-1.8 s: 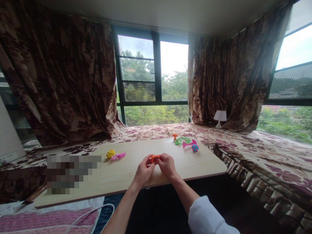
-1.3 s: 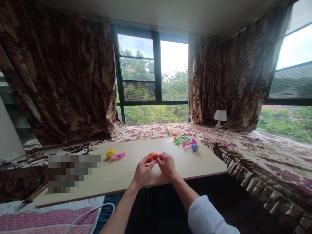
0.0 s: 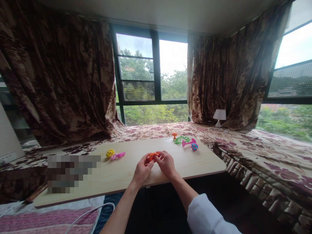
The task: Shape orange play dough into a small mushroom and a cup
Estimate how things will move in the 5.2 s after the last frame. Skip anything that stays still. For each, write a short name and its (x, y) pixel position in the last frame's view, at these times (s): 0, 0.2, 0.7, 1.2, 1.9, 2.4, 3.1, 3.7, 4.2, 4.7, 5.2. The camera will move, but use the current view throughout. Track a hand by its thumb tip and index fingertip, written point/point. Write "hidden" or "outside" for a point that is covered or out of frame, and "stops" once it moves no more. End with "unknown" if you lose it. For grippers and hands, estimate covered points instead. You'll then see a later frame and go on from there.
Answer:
orange play dough cup: (153, 157) (153, 156) (154, 158) (152, 156) (147, 160) stops
left hand: (154, 160)/(153, 153) (154, 159)/(154, 153) (156, 161)/(157, 154) (149, 153)/(153, 152) (147, 157)/(149, 153) stops
right hand: (156, 156)/(155, 155) (157, 156)/(155, 155) (157, 157)/(155, 157) (158, 155)/(156, 150) (152, 166)/(147, 166) (155, 169)/(146, 166) unknown

